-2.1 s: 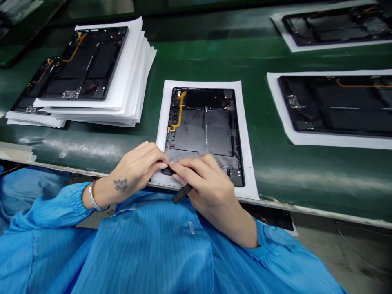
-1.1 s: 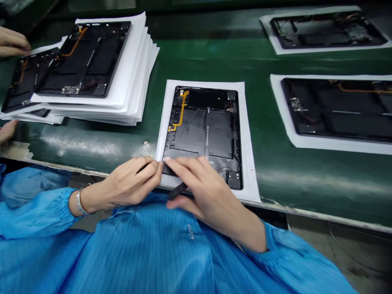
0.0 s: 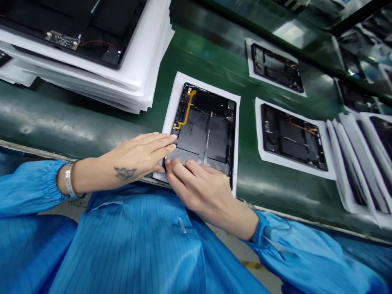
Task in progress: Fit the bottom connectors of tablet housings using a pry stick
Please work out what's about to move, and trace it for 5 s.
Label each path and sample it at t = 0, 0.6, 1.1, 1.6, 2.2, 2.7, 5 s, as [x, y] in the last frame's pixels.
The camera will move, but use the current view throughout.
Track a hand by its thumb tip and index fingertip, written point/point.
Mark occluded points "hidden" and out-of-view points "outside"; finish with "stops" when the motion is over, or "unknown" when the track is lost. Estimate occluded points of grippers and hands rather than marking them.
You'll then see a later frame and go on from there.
black pry stick: [193, 178] [203, 201] [215, 229] [219, 222] [205, 182] [232, 197] [281, 156]
black tablet housing on white sheet: [277, 68] [277, 68] [277, 68] [277, 68] [277, 68] [277, 68] [252, 28]
left hand: [164, 167]/[174, 149] [162, 169]/[173, 147] [153, 167]/[168, 163] [156, 169]/[171, 165] [166, 170]/[173, 166] [162, 167]/[167, 163] [233, 21]/[229, 11]
right hand: [172, 173]/[172, 173] [176, 170]/[171, 166] [187, 204]/[181, 182] [199, 190]/[194, 182] [185, 171]/[178, 173] [204, 181]/[196, 180] [271, 146]/[254, 150]

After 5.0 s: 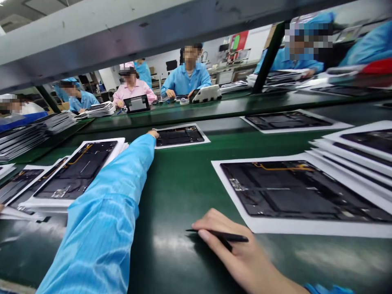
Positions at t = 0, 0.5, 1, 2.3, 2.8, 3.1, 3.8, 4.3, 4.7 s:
black pry stick: [218, 234] [217, 219] hidden outside outside outside outside outside [147, 282]
black tablet housing on white sheet: [178, 136] [177, 132] [165, 218] [172, 224] stops
left hand: [168, 135]/[165, 132] [173, 121]/[169, 121] outside/[170, 259] [123, 276]/[127, 281] [128, 269]/[127, 271] [123, 270]/[126, 271] [108, 281]/[124, 271] [125, 284]/[136, 253] [128, 290]/[140, 250]
right hand: [202, 225]/[194, 233] [202, 214]/[196, 218] unknown

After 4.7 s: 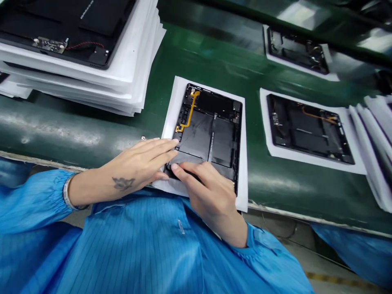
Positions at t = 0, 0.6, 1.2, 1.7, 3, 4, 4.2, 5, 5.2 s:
black pry stick: [191, 175] [210, 187] [250, 210] [203, 214] [231, 200] [232, 216] [251, 202] [227, 202] [269, 202]
left hand: [170, 177]/[177, 153] [169, 174]/[176, 153] [153, 167]/[164, 146] [153, 171]/[169, 167] [164, 173]/[173, 167] [169, 172]/[186, 169] [161, 142]/[182, 113] unknown
right hand: [186, 174]/[172, 168] [177, 178]/[178, 181] [217, 187]/[205, 164] [188, 193]/[185, 186] [200, 184]/[192, 184] [207, 193]/[199, 191] [218, 183]/[211, 183] [208, 190]/[198, 192] [236, 184]/[223, 181]

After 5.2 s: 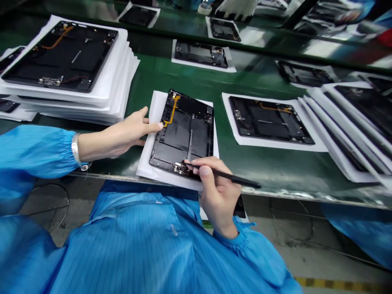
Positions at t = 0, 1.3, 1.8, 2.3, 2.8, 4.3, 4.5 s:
black pry stick: [224, 175] [229, 132] [178, 106] [118, 76] [48, 40] [51, 52] [48, 42]
black tablet housing on white sheet: [184, 135] [79, 53] [84, 56] stops
left hand: [163, 128]/[165, 120] [43, 35]/[38, 33] outside [20, 69]/[39, 74] [31, 91]/[42, 80] [32, 91]/[43, 82] [28, 94]/[45, 85]
right hand: [201, 166]/[190, 165] [213, 132]/[209, 132] unknown

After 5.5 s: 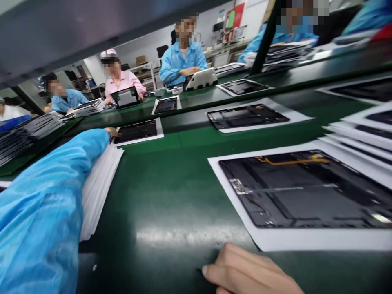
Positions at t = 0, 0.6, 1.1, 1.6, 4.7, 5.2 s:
black pry stick: hidden [218, 283] [207, 277] [204, 283] hidden outside
black tablet housing on white sheet: hidden [147, 97] [328, 84] [254, 156] [286, 176] [286, 176]
black tablet housing on white sheet: [247, 116] [247, 116] [247, 116] [247, 116] [152, 244] [163, 228]

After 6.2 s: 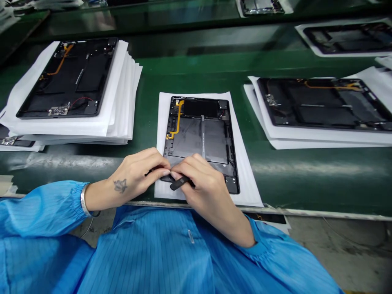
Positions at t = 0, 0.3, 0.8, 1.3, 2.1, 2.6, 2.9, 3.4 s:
black pry stick: [178, 183] [176, 193] [170, 196] [181, 190] [188, 178] [187, 174] [187, 172] hidden
left hand: [166, 168]/[168, 170] [162, 167]/[163, 169] [154, 170]/[159, 169] [149, 185]/[165, 174] [165, 181]/[176, 160] stops
right hand: [178, 172]/[172, 178] [182, 179]/[167, 171] [181, 181]/[166, 175] [176, 197]/[168, 166] [186, 181]/[166, 174] [178, 179]/[170, 179] [185, 178]/[170, 173] [178, 184]/[171, 180]

